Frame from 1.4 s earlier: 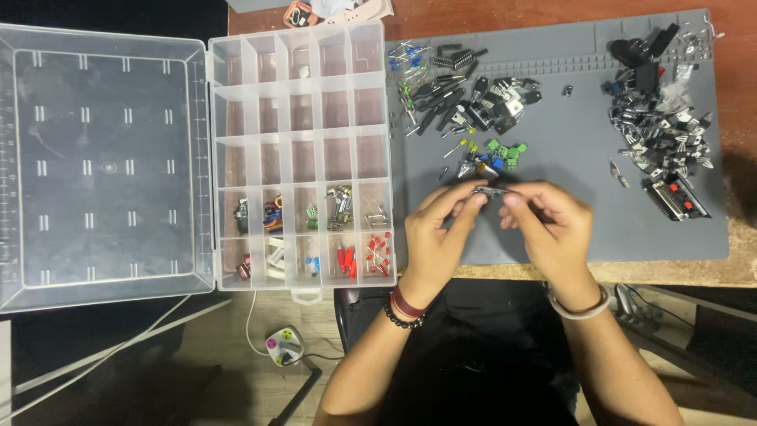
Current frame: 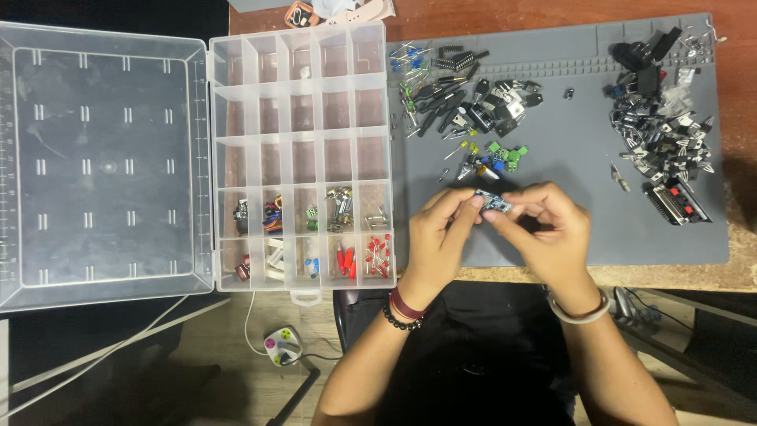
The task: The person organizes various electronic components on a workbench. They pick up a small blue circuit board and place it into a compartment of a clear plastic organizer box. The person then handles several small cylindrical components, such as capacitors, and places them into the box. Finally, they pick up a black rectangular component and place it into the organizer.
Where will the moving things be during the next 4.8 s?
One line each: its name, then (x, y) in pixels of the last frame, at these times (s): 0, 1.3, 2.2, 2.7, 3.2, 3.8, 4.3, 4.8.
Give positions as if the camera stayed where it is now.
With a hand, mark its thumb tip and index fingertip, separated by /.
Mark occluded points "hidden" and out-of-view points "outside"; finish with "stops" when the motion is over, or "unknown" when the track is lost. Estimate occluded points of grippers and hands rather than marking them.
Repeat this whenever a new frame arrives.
left hand: (476, 197)/(484, 202) (487, 207)/(487, 191) (474, 198)/(486, 175) (483, 203)/(484, 183) (486, 204)/(482, 185) (494, 208)/(485, 190) (487, 205)/(485, 199) (472, 199)/(479, 192)
right hand: (492, 213)/(505, 192) (517, 195)/(517, 179) (508, 195)/(504, 195) (503, 201)/(515, 182) (504, 200)/(506, 192) (512, 195)/(505, 200) (497, 203)/(495, 197) (504, 207)/(507, 184)

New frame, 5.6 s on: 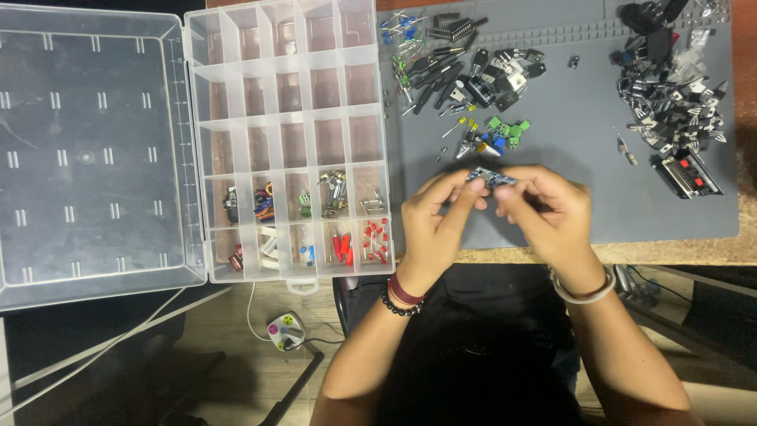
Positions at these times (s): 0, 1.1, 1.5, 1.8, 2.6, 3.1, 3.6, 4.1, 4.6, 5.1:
small blue circuit board: (491, 179) (511, 181) (507, 178) (507, 180) (504, 179) (499, 186) (490, 188) (494, 176) (491, 182) (508, 172)
left hand: (480, 182)/(485, 175) (497, 186)/(473, 175) (503, 193)/(496, 156) (503, 197)/(495, 172) (503, 199)/(498, 170) (502, 194)/(504, 168) (483, 184)/(479, 188) (488, 185)/(482, 208) (492, 186)/(494, 166) (491, 179)/(500, 161)
right hand: (494, 187)/(496, 177) (511, 184)/(501, 184) (513, 178)/(503, 183) (510, 178)/(503, 165) (513, 181)/(506, 173) (493, 197)/(491, 221) (481, 209)/(493, 198) (500, 192)/(511, 152) (496, 185)/(491, 185) (524, 174)/(524, 154)

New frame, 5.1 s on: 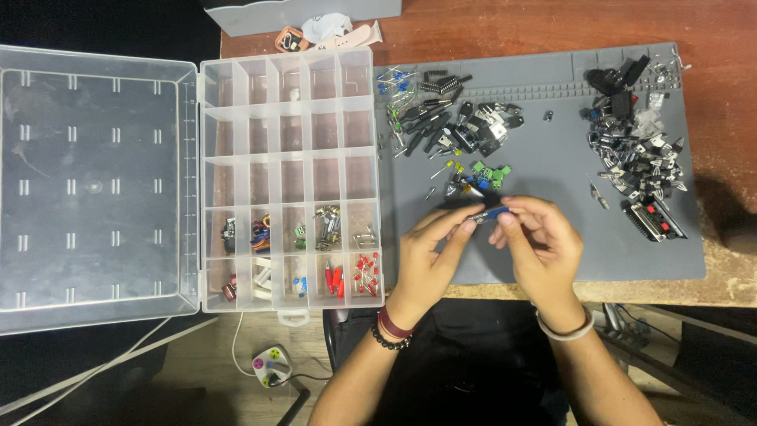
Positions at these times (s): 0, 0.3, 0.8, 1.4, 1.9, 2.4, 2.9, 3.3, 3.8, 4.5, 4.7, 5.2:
small blue circuit board: (490, 214) (483, 217) (475, 222) (470, 224) (465, 218) (479, 229) (494, 237) (496, 248) (491, 240) (274, 235) (216, 234) (220, 234)
left hand: (474, 220)/(482, 204) (476, 227)/(473, 213) (460, 215)/(463, 203) (481, 232)/(476, 209) (453, 215)/(463, 220) (475, 226)/(468, 208) (496, 249)/(491, 233) (489, 246)/(496, 232) (474, 242)/(482, 232) (217, 286)/(218, 280) (201, 250)/(195, 237) (218, 232)/(219, 213)
right hand: (505, 215)/(504, 198) (498, 216)/(500, 201) (464, 240)/(481, 213) (481, 226)/(474, 222) (467, 232)/(471, 211) (488, 230)/(482, 224) (515, 220)/(499, 235) (512, 219)/(496, 248) (493, 233)/(490, 224) (479, 220)/(494, 241) stops

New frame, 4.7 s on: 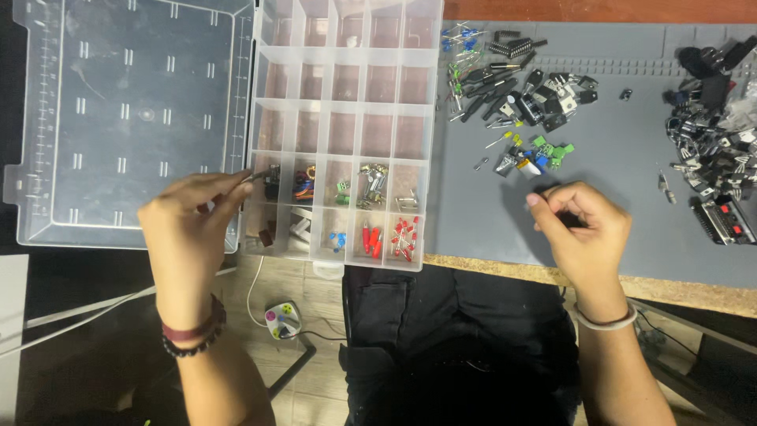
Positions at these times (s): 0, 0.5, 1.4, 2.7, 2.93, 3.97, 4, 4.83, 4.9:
small silver battery with yellow tape: (530, 167) (530, 167) (534, 179) (542, 206) (537, 202) (536, 196) (536, 195) (534, 204) (531, 203)
left hand: (249, 188)/(245, 174) (261, 175)/(265, 156) (533, 211)/(539, 174) (527, 205)/(534, 203) (521, 201)/(525, 202) (519, 199)/(527, 198) (517, 199)/(526, 198) (530, 205)/(542, 203) (522, 201)/(532, 198)
right hand: (533, 196)/(549, 219) (535, 197)/(550, 219) (540, 180)/(545, 179) (537, 210)/(542, 190) (527, 215)/(545, 185) (525, 211)/(527, 202) (525, 211)/(527, 202) (539, 203)/(536, 183) (531, 209)/(535, 182)

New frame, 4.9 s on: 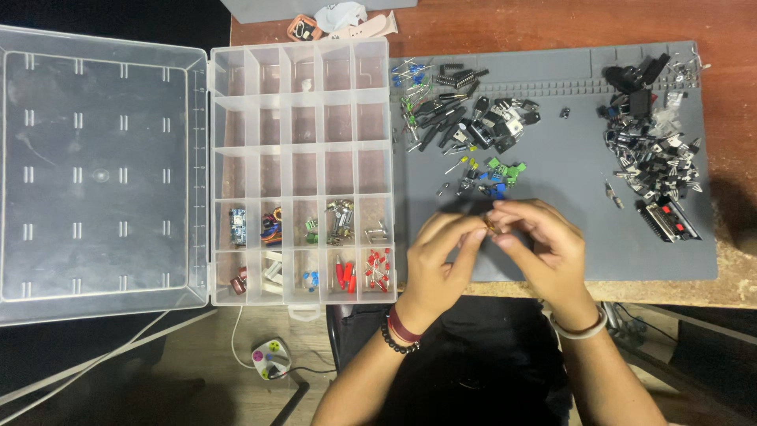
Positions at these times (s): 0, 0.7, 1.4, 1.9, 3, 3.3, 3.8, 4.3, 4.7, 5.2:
left hand: (481, 227)/(489, 223) (474, 226)/(478, 231) (479, 224)/(484, 225) (480, 226)/(485, 224) (481, 224)/(486, 222) (477, 219)/(482, 216) (483, 221)/(488, 213) (507, 237)/(504, 221) (482, 223)/(487, 217) (486, 227)/(486, 213)
right hand: (491, 232)/(492, 206) (481, 249)/(488, 217) (492, 233)/(501, 207) (491, 238)/(500, 212) (502, 223)/(497, 212) (487, 237)/(496, 214) (511, 217)/(502, 225) (504, 223)/(496, 223) (493, 226)/(497, 216) (493, 227)/(495, 226)

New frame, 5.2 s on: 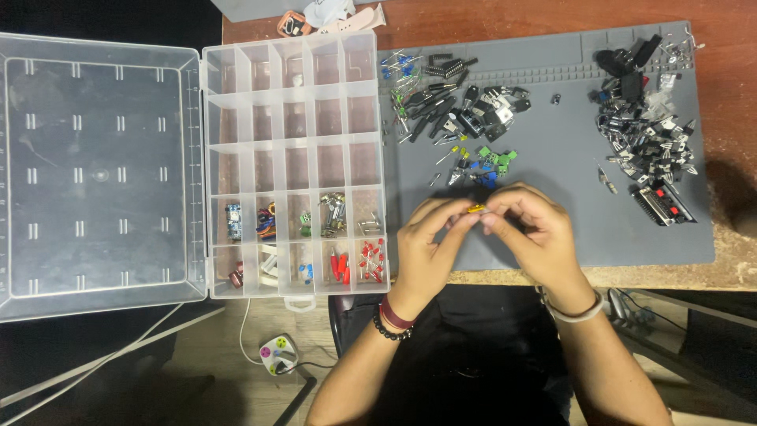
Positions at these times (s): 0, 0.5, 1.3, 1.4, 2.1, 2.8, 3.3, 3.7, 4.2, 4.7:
small silver battery with yellow tape: (475, 209) (472, 217) (482, 204) (483, 205) (484, 209) (482, 224) (488, 204) (473, 182) (469, 178) (477, 214)
left hand: (474, 214)/(474, 201) (461, 211)/(471, 212) (477, 208)/(477, 196) (474, 208)/(472, 194) (479, 218)/(484, 208) (476, 221)/(484, 224) (475, 219)/(477, 209) (474, 191)/(472, 184) (467, 188)/(467, 182) (472, 225)/(471, 216)
right hand: (483, 215)/(485, 213) (475, 227)/(476, 211) (485, 213)/(487, 203) (483, 216)/(485, 207) (485, 210)/(489, 203) (475, 230)/(485, 207) (482, 207)/(482, 201) (483, 177)/(476, 178) (476, 170)/(471, 172) (481, 220)/(478, 208)

